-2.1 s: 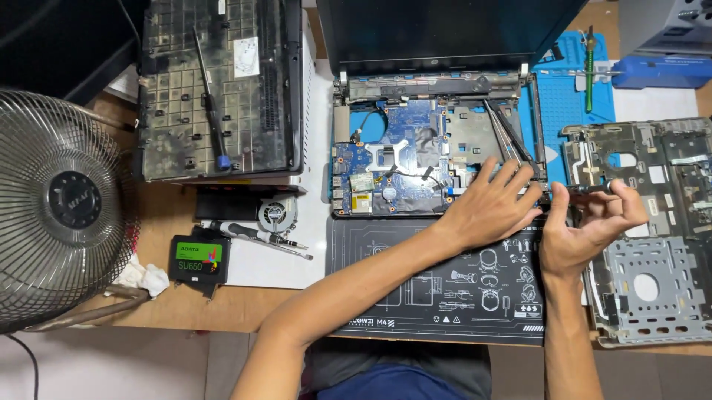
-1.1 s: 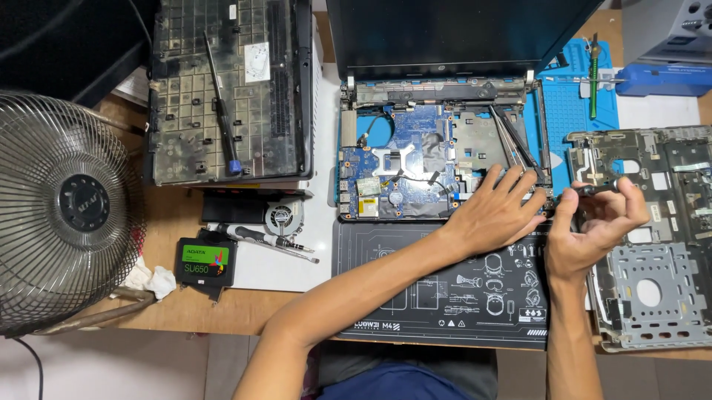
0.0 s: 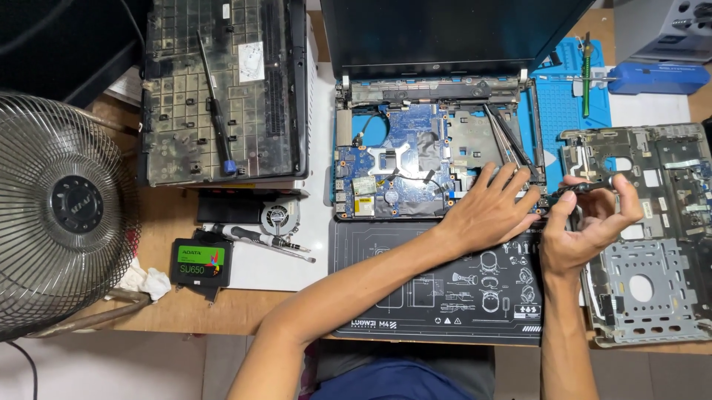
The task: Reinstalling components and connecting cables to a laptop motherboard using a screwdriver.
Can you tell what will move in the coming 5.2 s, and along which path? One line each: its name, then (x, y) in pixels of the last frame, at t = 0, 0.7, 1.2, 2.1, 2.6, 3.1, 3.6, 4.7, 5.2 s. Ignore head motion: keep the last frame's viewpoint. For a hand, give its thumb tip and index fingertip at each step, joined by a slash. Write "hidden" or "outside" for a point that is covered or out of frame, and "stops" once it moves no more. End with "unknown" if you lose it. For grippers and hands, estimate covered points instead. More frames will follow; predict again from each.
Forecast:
left hand: (537, 217)/(531, 187) (536, 216)/(531, 187) (536, 216)/(532, 188) (537, 215)/(532, 187) (537, 215)/(532, 188) (537, 216)/(532, 188) (537, 215)/(531, 188) (539, 212)/(531, 186) (535, 202)/(530, 186)

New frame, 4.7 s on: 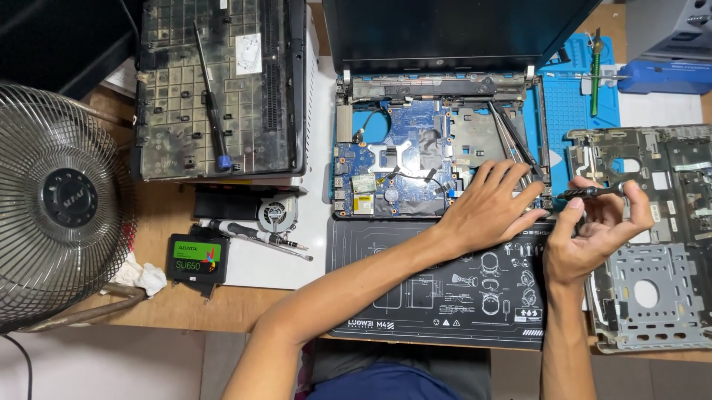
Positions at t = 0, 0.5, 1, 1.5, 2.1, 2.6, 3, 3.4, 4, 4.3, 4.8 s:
black precision screwdriver with silver cap: (590, 192) (595, 193) (598, 200) (604, 203) (583, 205) (582, 205) (581, 205) (587, 208) (601, 209) (563, 196) (559, 204)
left hand: (543, 213)/(535, 187) (539, 203)/(534, 187) (529, 196)/(531, 191) (518, 195)/(531, 189) (538, 200)/(533, 189) (538, 198)/(534, 186) (541, 202)/(534, 188) (541, 199)/(534, 187) (534, 205)/(534, 184) (529, 197)/(535, 175) (529, 197)/(536, 172)
right hand: (582, 201)/(625, 186) (581, 198)/(631, 191) (582, 199)/(643, 200) (596, 200)/(659, 204) (567, 199)/(593, 205) (568, 201)/(593, 205) (567, 200)/(592, 205) (576, 204)/(599, 210) (596, 201)/(595, 206) (549, 187)/(564, 202) (547, 190)/(557, 195)

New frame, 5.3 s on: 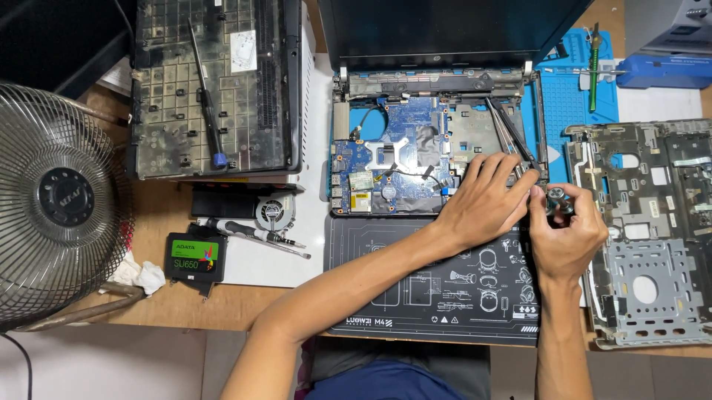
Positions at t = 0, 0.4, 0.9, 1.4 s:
right hand: (538, 187)/(554, 190) (540, 188)/(557, 192) (545, 187)/(555, 197) (556, 188)/(562, 196)

